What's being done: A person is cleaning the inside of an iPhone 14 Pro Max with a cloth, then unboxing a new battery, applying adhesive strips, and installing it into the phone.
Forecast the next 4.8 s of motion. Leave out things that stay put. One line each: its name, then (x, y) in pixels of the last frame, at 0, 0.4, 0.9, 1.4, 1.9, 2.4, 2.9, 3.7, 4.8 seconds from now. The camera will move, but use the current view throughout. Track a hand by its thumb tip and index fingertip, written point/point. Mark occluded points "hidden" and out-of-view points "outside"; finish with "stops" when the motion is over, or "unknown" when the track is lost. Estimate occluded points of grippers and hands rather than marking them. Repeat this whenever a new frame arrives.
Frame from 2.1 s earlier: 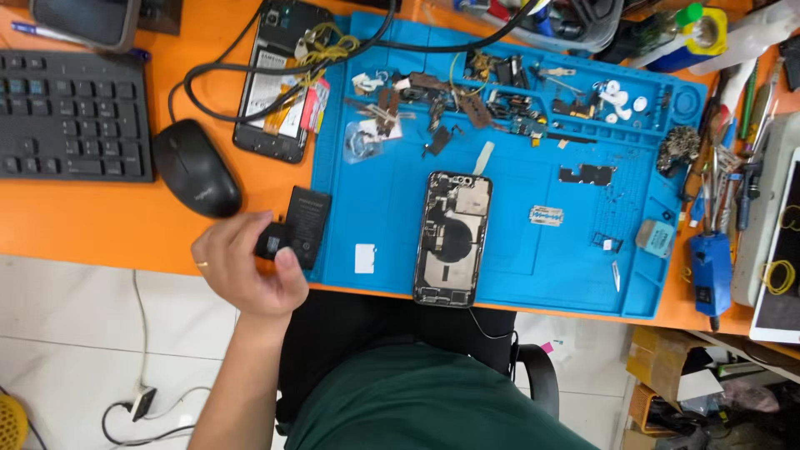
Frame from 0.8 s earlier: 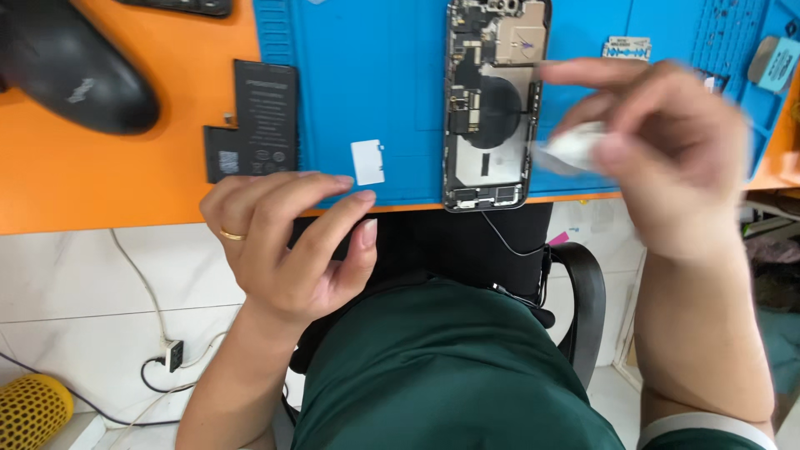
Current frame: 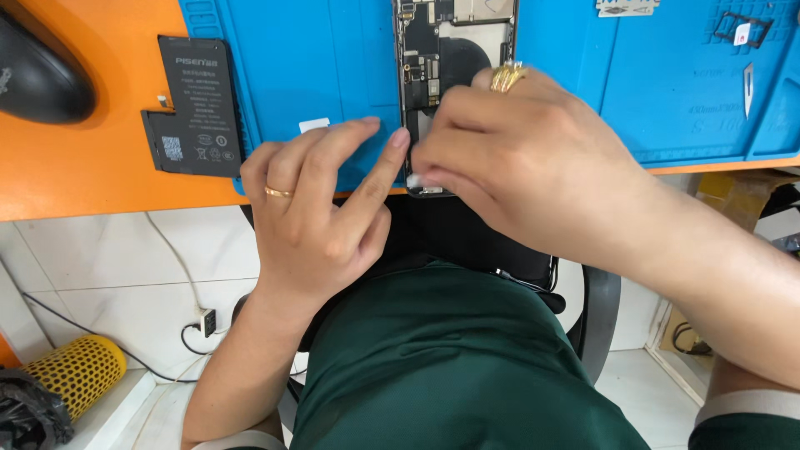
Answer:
white cleaning cloth: (416, 183) (486, 121) (456, 167) (549, 135) (457, 111) (431, 137) (458, 150) (479, 123) (468, 64)
left hand: (352, 180)/(403, 138) (353, 183)/(403, 139) (359, 182)/(403, 140) (357, 177)/(399, 133) (391, 159)/(402, 142) (405, 146)/(399, 144) (394, 154)/(402, 137) (343, 184)/(365, 182) (362, 164)/(381, 178)
right hand: (425, 168)/(438, 171) (482, 114)/(501, 117) (456, 155)/(465, 152) (546, 143)/(550, 135) (476, 114)/(472, 125) (434, 128)/(444, 144) (474, 148)/(484, 151) (490, 130)/(497, 134) (473, 61)/(469, 68)

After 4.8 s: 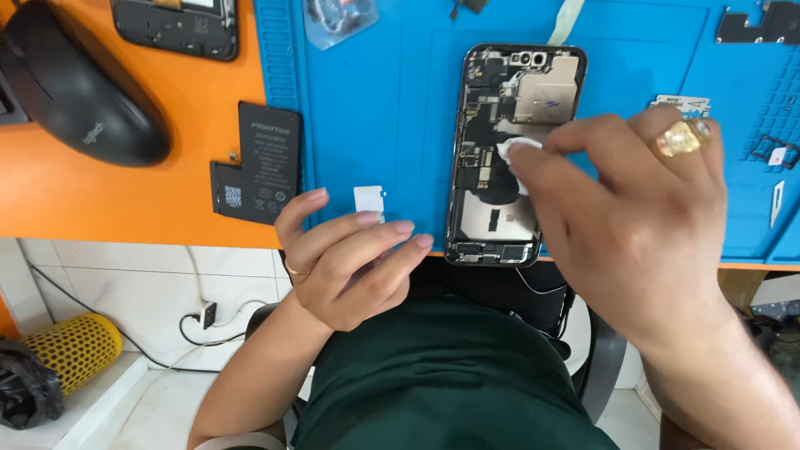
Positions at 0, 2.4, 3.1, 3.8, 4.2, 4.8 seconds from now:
left hand: (409, 240)/(424, 253) (412, 248)/(448, 248) (409, 253)/(442, 249) (415, 252)/(448, 246) (416, 252)/(447, 243) (422, 260)/(451, 244)
right hand: (523, 154)/(518, 161) outside outside outside outside outside

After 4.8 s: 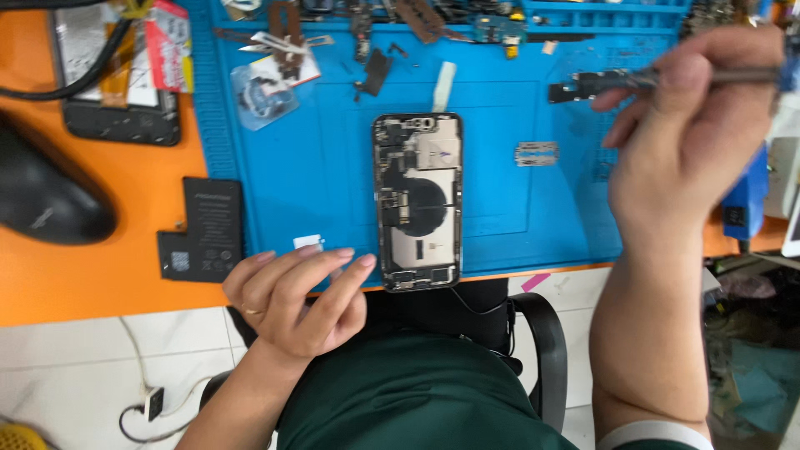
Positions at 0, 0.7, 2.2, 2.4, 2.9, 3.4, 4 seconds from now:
metal screwdriver with blue cap: (688, 77) (507, 272) (499, 275) (497, 264) (495, 224) (457, 226) (427, 227)
left hand: (347, 285)/(371, 268) (409, 281)/(394, 278) (399, 283)/(392, 261) (390, 287)/(360, 244) (381, 285)/(334, 243) (380, 275)/(332, 245) (371, 272)/(330, 242)
right hand: (692, 70)/(672, 71) (524, 277)/(504, 258) (510, 280)/(478, 264) (500, 271)/(478, 256) (465, 240)/(461, 213) (422, 239)/(429, 213) (394, 247)/(384, 224)

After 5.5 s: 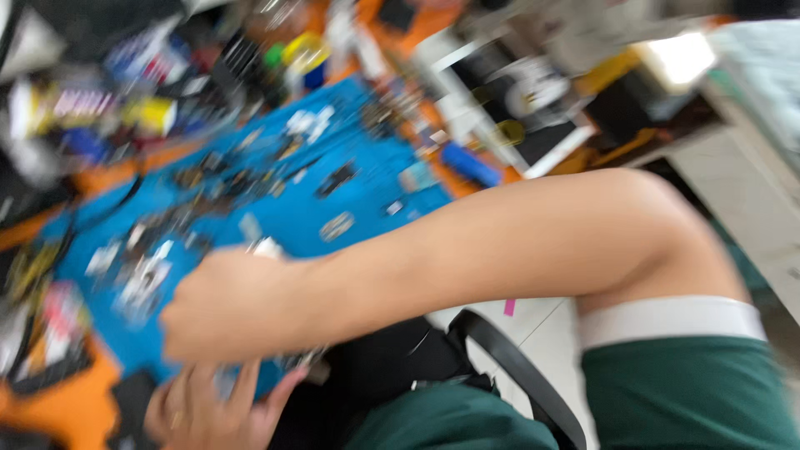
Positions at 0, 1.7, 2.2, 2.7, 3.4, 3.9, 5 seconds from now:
opened iPhone housing: (285, 303) (285, 303) (285, 303) (281, 300) (336, 322) (351, 325) (351, 315)
left hand: (306, 379)/(257, 360) (317, 382)/(263, 350) (303, 392)/(257, 362) (326, 369)/(253, 345) (303, 416)/(303, 375) (323, 426)/(315, 380) (330, 408)/(318, 364)
right hand: (217, 345)/(224, 356) (578, 76)/(563, 85) (412, 221)/(404, 215) (320, 327)/(305, 287) (329, 349)/(321, 241) (327, 369)/(326, 264) (313, 364)/(314, 263)

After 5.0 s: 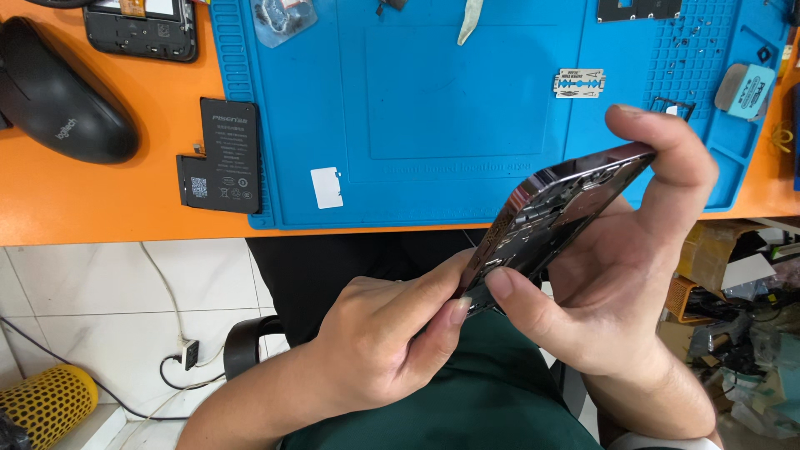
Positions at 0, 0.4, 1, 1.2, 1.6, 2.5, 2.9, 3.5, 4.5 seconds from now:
opened iPhone housing: (546, 225) (548, 226) (549, 224) (545, 220) (528, 190) (477, 223) (483, 229) (480, 256) (510, 320)
left hand: (457, 313)/(475, 257) (461, 314)/(478, 258) (468, 315)/(484, 256) (466, 309)/(479, 256) (510, 355)/(452, 188) (427, 265)/(435, 214) (425, 274)/(443, 232) (430, 300)/(440, 251) (422, 366)/(435, 310)
right hand: (495, 270)/(619, 135) (498, 276)/(626, 138) (504, 273)/(616, 137) (500, 264)/(604, 147) (552, 202)/(613, 101) (494, 221)/(514, 216) (503, 228)/(585, 185) (498, 263)/(552, 258) (515, 345)/(536, 359)

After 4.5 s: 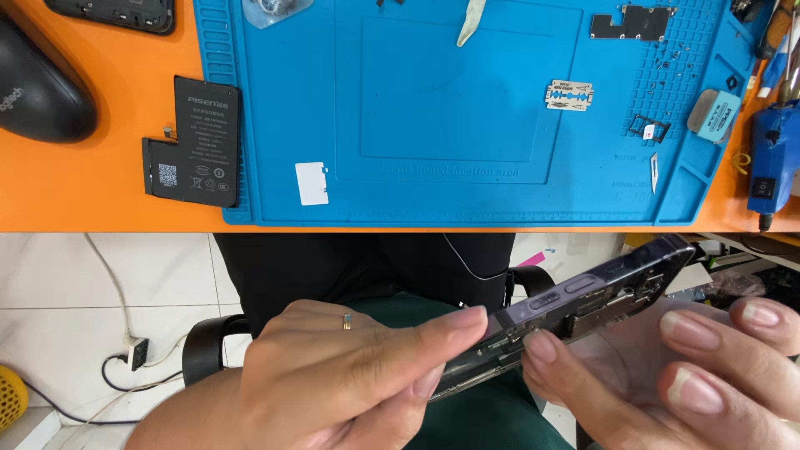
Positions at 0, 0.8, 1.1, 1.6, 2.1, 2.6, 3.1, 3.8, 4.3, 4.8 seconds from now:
opened iPhone housing: (544, 323) (519, 303) (511, 297) (496, 252) (473, 182) (467, 197) (471, 199) stops
left hand: (439, 370)/(461, 311) (426, 342)/(448, 294) (426, 345)/(459, 285) (436, 256)/(459, 227) (462, 180)/(458, 160) (455, 201)/(454, 174) (457, 206)/(460, 183) (456, 210)/(459, 188) (458, 215)/(463, 190) (458, 218)/(466, 193)
right hand: (523, 346)/(543, 361) (506, 343)/(519, 346) (538, 331)/(583, 252) (517, 251)/(541, 219) (490, 179)/(504, 166) (479, 213)/(508, 183) (476, 216)/(511, 187) (476, 215)/(509, 192) (477, 221)/(504, 198) (473, 223)/(505, 199)

